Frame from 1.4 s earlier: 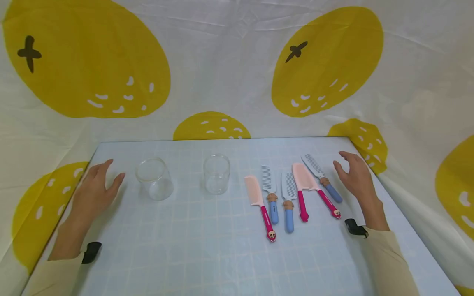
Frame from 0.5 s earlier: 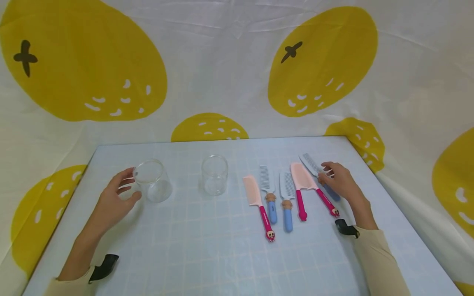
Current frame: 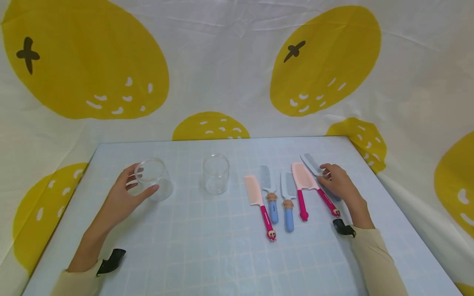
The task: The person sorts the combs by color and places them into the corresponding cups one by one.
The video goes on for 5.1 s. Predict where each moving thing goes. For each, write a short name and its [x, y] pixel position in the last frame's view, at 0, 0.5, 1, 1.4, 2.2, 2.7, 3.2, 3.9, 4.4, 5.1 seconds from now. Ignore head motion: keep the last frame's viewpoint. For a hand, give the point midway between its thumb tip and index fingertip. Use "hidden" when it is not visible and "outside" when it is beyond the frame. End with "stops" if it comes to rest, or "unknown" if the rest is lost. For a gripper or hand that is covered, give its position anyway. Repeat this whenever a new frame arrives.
light blue comb: [319, 175] [318, 175] [319, 175] [322, 170] [307, 161] [295, 155] [278, 154] [248, 151] [223, 149] [188, 150]
right hand: [320, 174] [319, 176] [321, 175] [322, 168] [307, 158] [294, 153] [278, 153] [247, 151] [221, 150] [184, 153]

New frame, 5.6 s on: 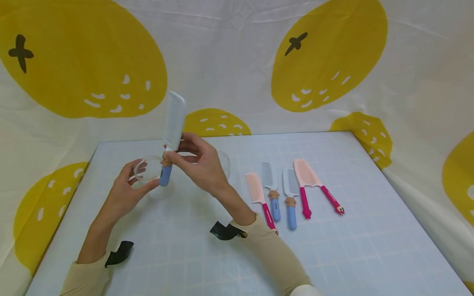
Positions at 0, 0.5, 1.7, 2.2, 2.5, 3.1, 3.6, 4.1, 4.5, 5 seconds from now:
light blue comb: [170, 146] [162, 139] [146, 158] [141, 166] [143, 170] [150, 170] [157, 166] stops
right hand: [167, 146] [160, 139] [140, 161] [138, 169] [137, 172] [153, 176] [172, 184] [201, 180] [225, 175] [244, 175]

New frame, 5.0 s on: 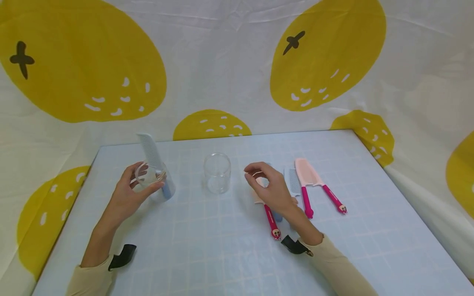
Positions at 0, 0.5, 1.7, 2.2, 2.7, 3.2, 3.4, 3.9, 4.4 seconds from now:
light blue comb: [277, 214] [277, 214] [272, 192] [272, 192] [272, 188] [269, 180] [265, 179] [252, 174] [235, 172]
right hand: [245, 175] [261, 176] [271, 184] [273, 182] [273, 178] [270, 171] [265, 169] [253, 167] [235, 165]

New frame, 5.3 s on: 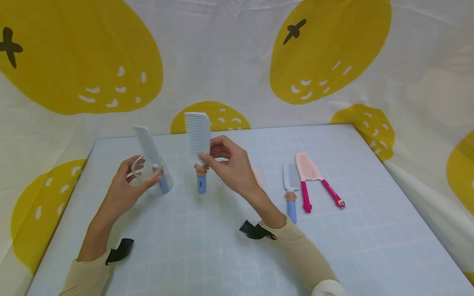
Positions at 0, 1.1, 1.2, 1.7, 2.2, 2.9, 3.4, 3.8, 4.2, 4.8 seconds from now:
light blue comb: [200, 159] [169, 141] [166, 141] [153, 146] [144, 160] [140, 166] [146, 166] stops
right hand: [201, 152] [170, 139] [168, 139] [154, 144] [141, 155] [137, 164] [146, 160] [156, 164] [172, 166] [202, 170]

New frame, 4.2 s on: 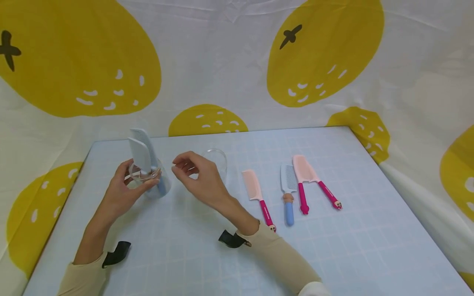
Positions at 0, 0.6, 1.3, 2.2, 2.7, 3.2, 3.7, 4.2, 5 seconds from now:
right hand: [171, 168] [200, 171] [236, 168] [262, 172] [276, 177] [281, 182] [284, 187] [287, 186] [287, 181]

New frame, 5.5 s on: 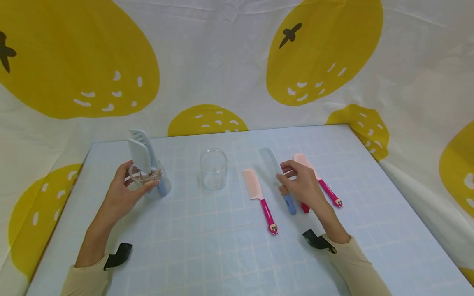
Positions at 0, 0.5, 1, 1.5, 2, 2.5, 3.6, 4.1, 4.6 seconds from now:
light blue comb: [281, 183] [270, 172] [254, 165] [237, 164] [218, 161] [202, 158] [169, 148] [157, 149] [147, 160]
right hand: [279, 173] [272, 162] [261, 158] [244, 158] [224, 156] [207, 153] [173, 143] [161, 144] [147, 152]

